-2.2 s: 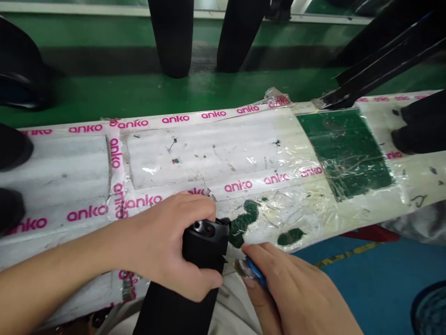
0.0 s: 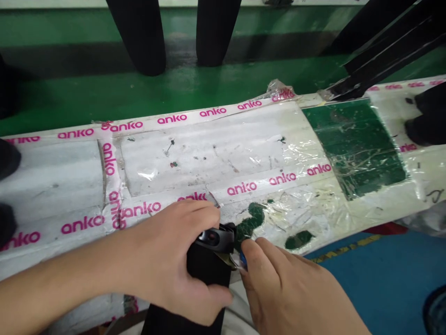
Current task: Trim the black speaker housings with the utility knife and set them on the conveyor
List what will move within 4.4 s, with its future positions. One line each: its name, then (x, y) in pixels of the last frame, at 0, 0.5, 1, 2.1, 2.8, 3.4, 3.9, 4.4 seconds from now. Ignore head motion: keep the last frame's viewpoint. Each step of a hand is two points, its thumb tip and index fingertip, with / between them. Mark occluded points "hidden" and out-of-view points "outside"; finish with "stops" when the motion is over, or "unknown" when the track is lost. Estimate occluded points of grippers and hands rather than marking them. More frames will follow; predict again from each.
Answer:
blue utility knife: (240, 262) (250, 265) (309, 322) (261, 291) (246, 274) (246, 257) (275, 295) (241, 266)
black speaker housing: (197, 284) (198, 327) (193, 323) (191, 332) (197, 304) (199, 321) (194, 325) (193, 319)
left hand: (204, 279)/(197, 250) (230, 287)/(202, 256) (221, 278)/(195, 255) (215, 304)/(190, 262) (214, 295)/(200, 259) (214, 290)/(206, 252) (204, 301)/(204, 245) (201, 307)/(203, 253)
right hand: (263, 265)/(241, 251) (288, 286)/(269, 297) (269, 312)/(270, 275) (253, 299)/(240, 263) (277, 293)/(247, 262) (269, 260)/(261, 275) (285, 301)/(266, 279) (259, 268)/(243, 254)

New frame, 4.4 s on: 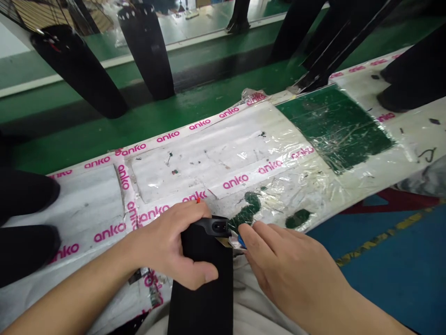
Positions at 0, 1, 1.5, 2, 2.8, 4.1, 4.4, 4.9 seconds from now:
blue utility knife: (239, 241) (275, 270) (272, 255) (277, 278) (253, 264) (250, 261) (249, 260) (256, 256)
black speaker housing: (203, 284) (216, 290) (224, 280) (202, 295) (206, 294) (205, 308) (205, 305) (213, 302)
left hand: (209, 275)/(206, 235) (224, 245)/(202, 221) (219, 269)/(202, 203) (216, 306)/(202, 241) (224, 310)/(204, 245) (232, 299)/(211, 257) (233, 297)/(209, 255) (250, 296)/(215, 252)
right hand: (254, 241)/(239, 230) (228, 298)/(241, 242) (250, 259)/(253, 225) (268, 278)/(253, 252) (272, 266)/(252, 252) (260, 261)/(252, 258) (265, 262)/(254, 262) (292, 273)/(271, 281)

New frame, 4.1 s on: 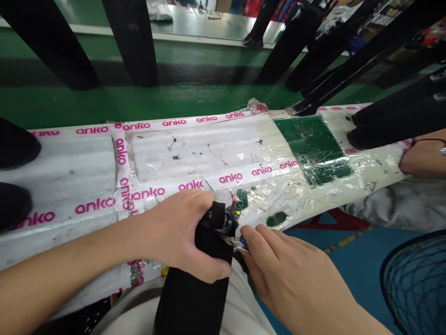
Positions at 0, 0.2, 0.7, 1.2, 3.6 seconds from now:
blue utility knife: (241, 243) (240, 243) (245, 240) (281, 267) hidden
black speaker housing: (199, 277) (199, 276) (205, 276) (200, 274) outside
left hand: (224, 272)/(209, 234) (225, 270)/(207, 233) (239, 270)/(213, 230) (222, 251)/(195, 224) outside
right hand: (251, 242)/(243, 241) (254, 244)/(244, 244) (274, 256)/(257, 260) (253, 280)/(258, 242) unknown

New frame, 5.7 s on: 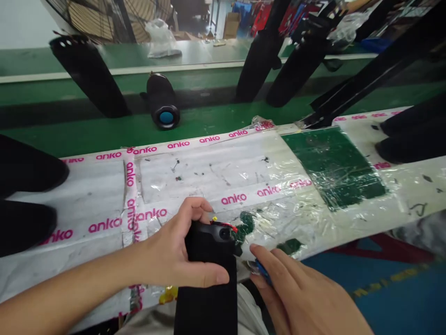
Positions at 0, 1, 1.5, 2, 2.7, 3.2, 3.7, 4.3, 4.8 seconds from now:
blue utility knife: (260, 269) (243, 259) (238, 251) (296, 253) (218, 245) (213, 236) (229, 244) (197, 245) (197, 245)
black speaker housing: (208, 282) (207, 266) (206, 264) (193, 270) (185, 272) (189, 278) (177, 305) (151, 286) (152, 271)
left hand: (225, 281)/(209, 217) (225, 272)/(207, 236) (224, 278)/(205, 242) (185, 267)/(196, 218) (195, 281)/(198, 230) (205, 282)/(198, 227) (193, 273)/(186, 226) (170, 283)/(174, 231) (167, 277)/(171, 230)
right hand: (261, 273)/(249, 251) (267, 266)/(240, 242) (269, 258)/(244, 246) (294, 253)/(283, 245) (233, 241)/(221, 237) (239, 251)/(228, 250) (264, 262)/(249, 258) (208, 246)/(201, 236) (210, 245)/(198, 235)

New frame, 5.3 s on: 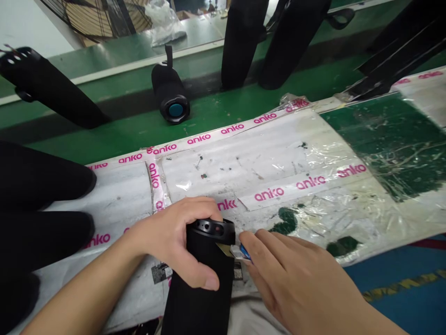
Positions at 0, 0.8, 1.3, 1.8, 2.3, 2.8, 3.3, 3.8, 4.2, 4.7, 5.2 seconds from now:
blue utility knife: (241, 251) (239, 248) (241, 239) (287, 259) (241, 246) (242, 238) (242, 249) (242, 248) (240, 246) (239, 238) (320, 255)
black speaker housing: (201, 281) (202, 281) (206, 288) (204, 296) (205, 291) (204, 289) (204, 288) (205, 288) (203, 285) (207, 288) (196, 297)
left hand: (222, 293)/(215, 240) (223, 291)/(215, 239) (227, 284)/(217, 240) (228, 288)/(211, 242) (232, 292)/(211, 242) (232, 290)/(213, 241) (234, 293)/(211, 241) (233, 290)/(211, 241) (233, 288)/(211, 240) (238, 278)/(212, 243) (212, 296)/(210, 238)
right hand: (258, 251)/(241, 242) (262, 250)/(243, 243) (262, 251)/(251, 254) (316, 262)/(299, 257) (263, 246)/(245, 241) (268, 242)/(249, 236) (264, 250)/(246, 246) (266, 250)/(246, 246) (268, 248)/(250, 248) (276, 249)/(254, 253) (311, 258)/(308, 253)

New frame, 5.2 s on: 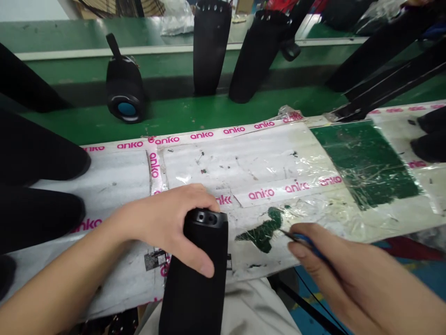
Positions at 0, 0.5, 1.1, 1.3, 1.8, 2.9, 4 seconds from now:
blue utility knife: (307, 245) (270, 255) (268, 269) (265, 266) (261, 268) (297, 285) (255, 283)
black speaker housing: (197, 277) (187, 286) (214, 312) (215, 308) (215, 305) (224, 299) (167, 288)
left hand: (213, 276)/(211, 226) (212, 279)/(194, 226) (253, 305)/(246, 264) (254, 303)/(245, 262) (250, 292)/(246, 261) (253, 273)/(236, 250) (187, 259)/(196, 206)
right hand: (300, 247)/(296, 244) (263, 254)/(257, 250) (291, 272)/(271, 257) (289, 270)/(270, 255) (287, 278)/(270, 266) (330, 300)/(308, 277) (265, 291)/(247, 277)

